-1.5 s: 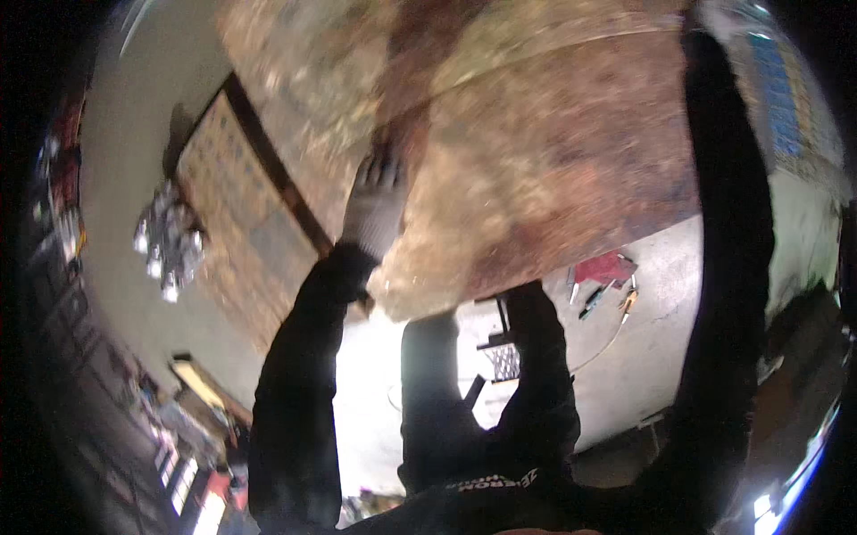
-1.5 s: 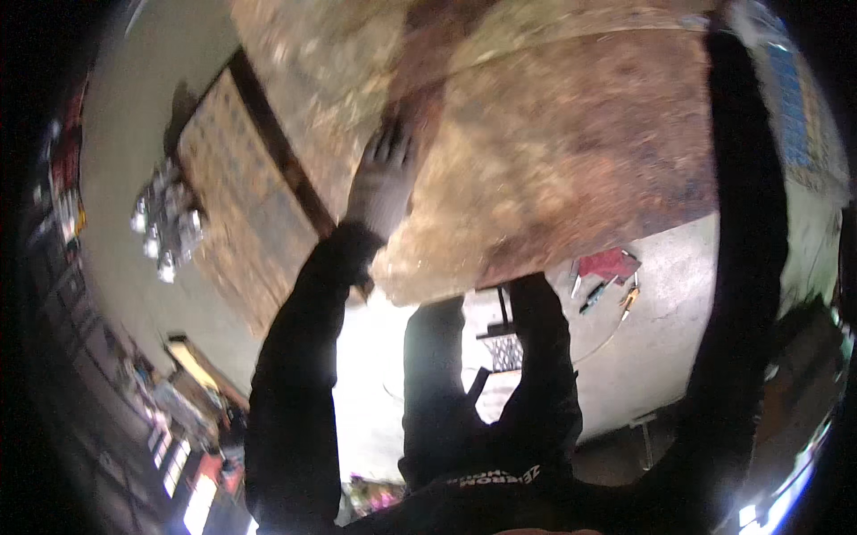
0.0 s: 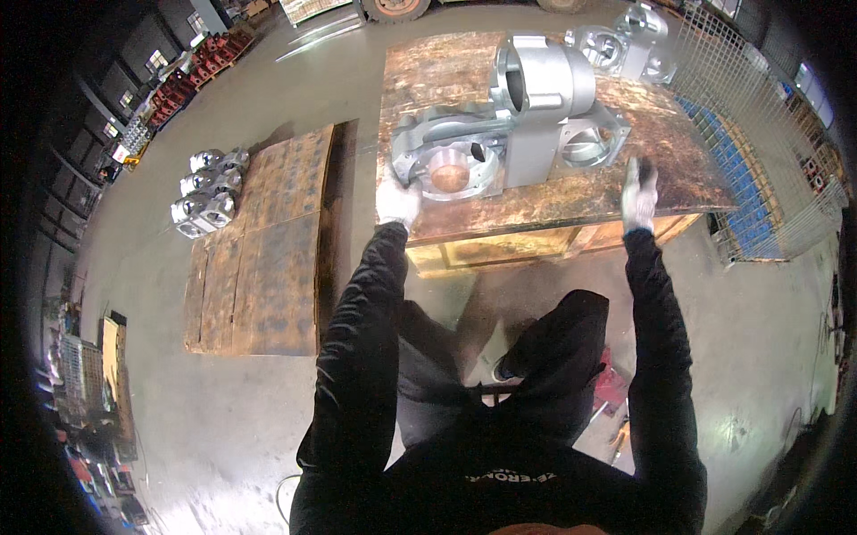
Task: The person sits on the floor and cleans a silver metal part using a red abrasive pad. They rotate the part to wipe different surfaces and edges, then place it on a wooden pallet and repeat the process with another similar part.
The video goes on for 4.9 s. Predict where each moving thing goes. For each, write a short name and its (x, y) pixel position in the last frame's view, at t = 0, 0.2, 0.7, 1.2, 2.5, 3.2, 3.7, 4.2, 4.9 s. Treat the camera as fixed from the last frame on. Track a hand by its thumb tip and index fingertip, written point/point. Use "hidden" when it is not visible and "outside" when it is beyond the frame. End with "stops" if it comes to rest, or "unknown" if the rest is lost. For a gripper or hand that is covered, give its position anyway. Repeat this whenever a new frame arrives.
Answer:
large silver metal housing: (525, 131) (541, 132) (506, 139) (466, 139) (480, 143) (507, 148) (499, 150) (494, 141) (505, 140)
flat metal file with green handle: hidden hidden hidden hidden (591, 437) (567, 181) (571, 163) (564, 167) (583, 166)
left hand: (417, 179)/(395, 160) (434, 216)/(407, 192) (395, 184)/(398, 160) (367, 178)/(364, 160) (378, 190)/(371, 178) (393, 204)/(385, 184) (378, 196)/(377, 180) (374, 161)/(345, 120) (522, 36)/(491, 37)
right hand: (633, 159)/(643, 162) (637, 121)/(627, 127) (635, 148)/(625, 148) (615, 385)/(611, 388) (584, 438)/(579, 443) (574, 213)/(582, 198) (563, 196)/(577, 163) (563, 213)/(581, 175) (576, 204)/(594, 172)

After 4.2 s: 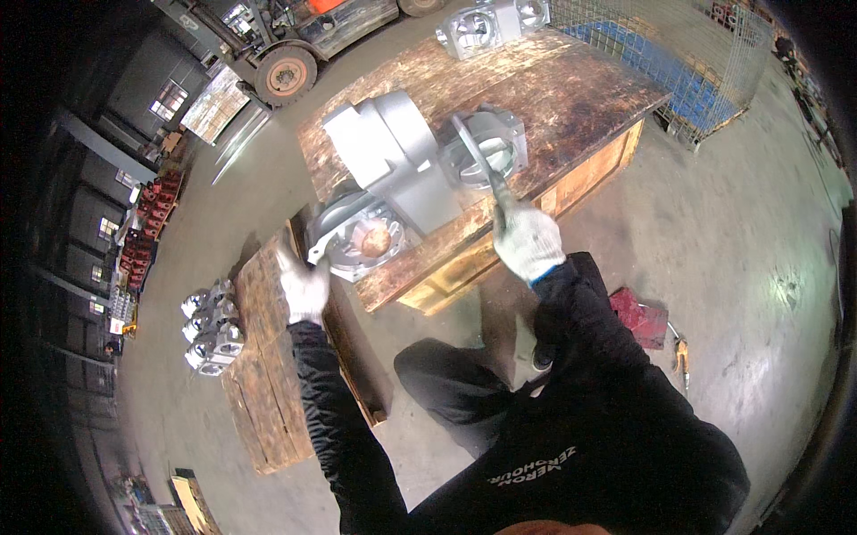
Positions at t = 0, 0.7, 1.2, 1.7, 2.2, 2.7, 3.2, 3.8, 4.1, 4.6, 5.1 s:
large silver metal housing: (412, 181) (421, 174) (422, 174) (421, 178) (428, 174) (427, 172) (421, 178) (435, 170) (436, 169) (434, 177) (435, 182)
flat metal file with green handle: (485, 166) (502, 153) (509, 132) (526, 143) (537, 114) (520, 117) (511, 120) (498, 109) (495, 106) (519, 118) (514, 113)
left hand: (329, 249)/(288, 228) (377, 84)/(359, 97) (373, 88)/(357, 101) (369, 89)/(351, 102) (370, 88)/(354, 100) (374, 90)/(360, 101) (367, 96)/(354, 107) (375, 117)/(371, 115) (375, 126)/(374, 119) (405, 148)/(395, 133) (445, 192)/(433, 163)
right hand: (503, 206)/(501, 165) (510, 193)/(511, 155) (515, 174)/(514, 149) (546, 179)/(538, 154) (551, 135)/(542, 122) (553, 139)/(540, 127) (539, 137)/(525, 125) (527, 128)/(511, 116) (520, 127)/(506, 110) (538, 124)/(523, 121) (543, 138)/(528, 122)

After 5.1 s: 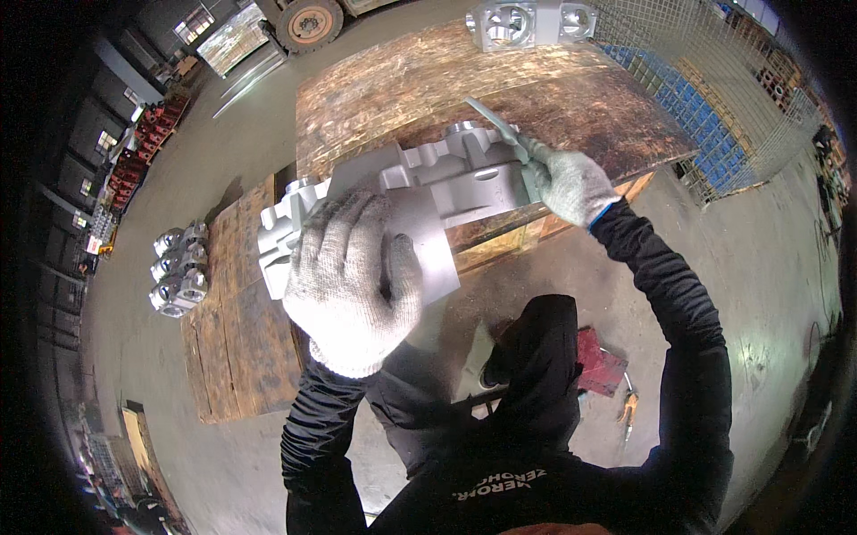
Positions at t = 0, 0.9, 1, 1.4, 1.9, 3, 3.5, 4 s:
large silver metal housing: (395, 201) (377, 229) (380, 230) (383, 216) (388, 178) stops
flat metal file with green handle: (509, 134) (450, 154) (449, 155) (432, 154) (402, 205) (404, 186) (414, 206) (414, 188)
left hand: (386, 240)/(380, 203) (410, 275)/(397, 236) (409, 270)/(395, 231) (361, 183)/(360, 167) (331, 86)/(327, 90) (328, 84)/(327, 87) (318, 95)/(324, 95) (317, 110)/(322, 106)
right hand: (534, 170)/(522, 147) (482, 185)/(478, 172) (479, 184)/(473, 176) (466, 167)/(462, 149) (383, 265)/(399, 223) (396, 200)/(391, 182) (423, 215)/(406, 210) (436, 210)/(417, 208)

